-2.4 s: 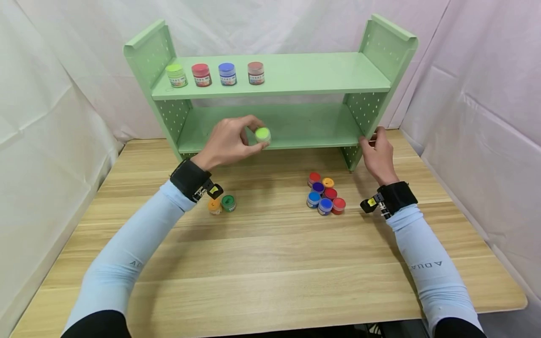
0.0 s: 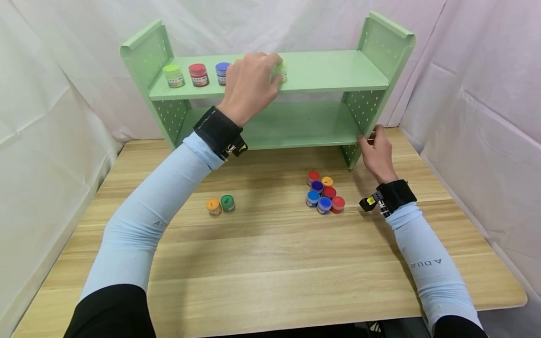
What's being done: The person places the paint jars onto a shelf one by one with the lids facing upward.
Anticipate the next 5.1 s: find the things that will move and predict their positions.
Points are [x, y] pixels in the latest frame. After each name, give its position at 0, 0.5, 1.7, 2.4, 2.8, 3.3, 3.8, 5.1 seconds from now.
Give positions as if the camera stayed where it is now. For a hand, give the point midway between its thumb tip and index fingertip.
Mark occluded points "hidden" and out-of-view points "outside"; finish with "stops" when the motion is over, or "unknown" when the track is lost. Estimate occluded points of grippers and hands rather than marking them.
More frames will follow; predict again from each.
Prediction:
dark green paint jar: [227, 203] [227, 203] [227, 203] [228, 201] [230, 200] [232, 193] [231, 193] [245, 167]
left hand: [282, 67] [279, 66] [244, 174] [229, 201] [230, 203] [233, 196] [233, 196] [247, 168]

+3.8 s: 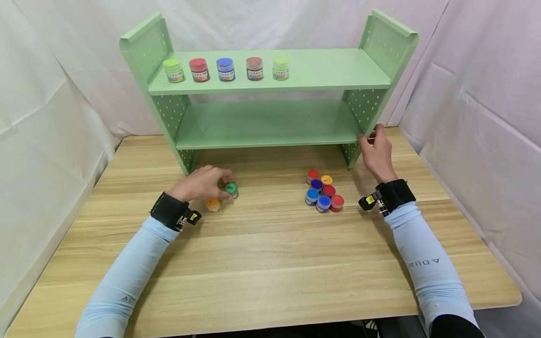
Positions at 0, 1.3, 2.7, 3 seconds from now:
dark green paint jar: [231, 191] [245, 165] [296, 79] [303, 73]
left hand: [232, 194] [247, 166] [298, 78] [304, 71]

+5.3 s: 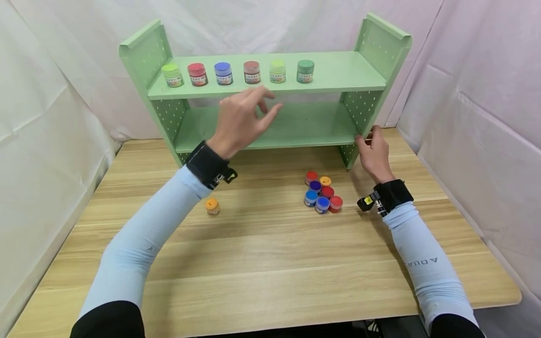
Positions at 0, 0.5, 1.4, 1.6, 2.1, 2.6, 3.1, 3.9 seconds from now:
orange paint jar: [212, 207] [212, 207] [212, 205] [211, 208] [216, 204] [222, 196] [222, 196] [235, 185]
left hand: [275, 101] [246, 150] [213, 202] [209, 205] [213, 203] [222, 194] [223, 199] [234, 187]

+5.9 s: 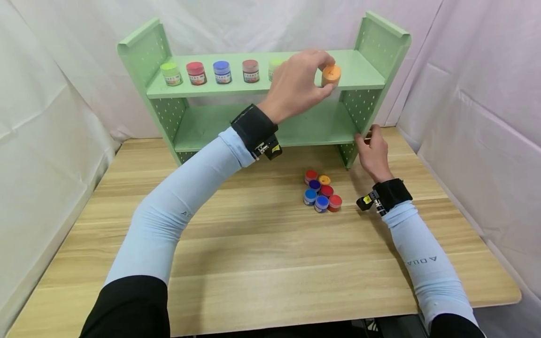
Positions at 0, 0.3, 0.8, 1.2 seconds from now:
orange paint jar: [331, 75] [332, 73] [339, 70] [340, 69]

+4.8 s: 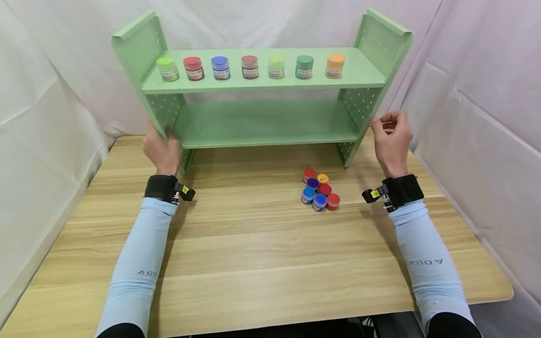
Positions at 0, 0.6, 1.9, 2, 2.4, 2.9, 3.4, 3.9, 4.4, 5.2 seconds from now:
orange paint jar: [323, 179] [323, 179] [324, 174] [324, 174] [324, 174] [326, 172] [329, 167] [335, 159] [344, 139] [339, 118]
right hand: [380, 118] [329, 161] [323, 170] [322, 171] [322, 175] [323, 174] [326, 168] [333, 158] [343, 139] [338, 122]

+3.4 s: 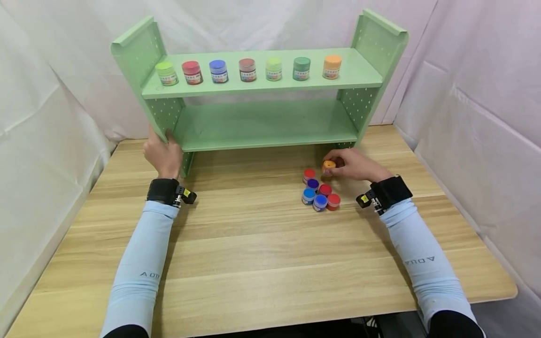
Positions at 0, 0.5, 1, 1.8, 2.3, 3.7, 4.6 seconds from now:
orange paint jar: [329, 167] [334, 159] [342, 139] [338, 118] hidden hidden [337, 119]
right hand: [326, 168] [332, 158] [341, 139] [336, 122] unknown

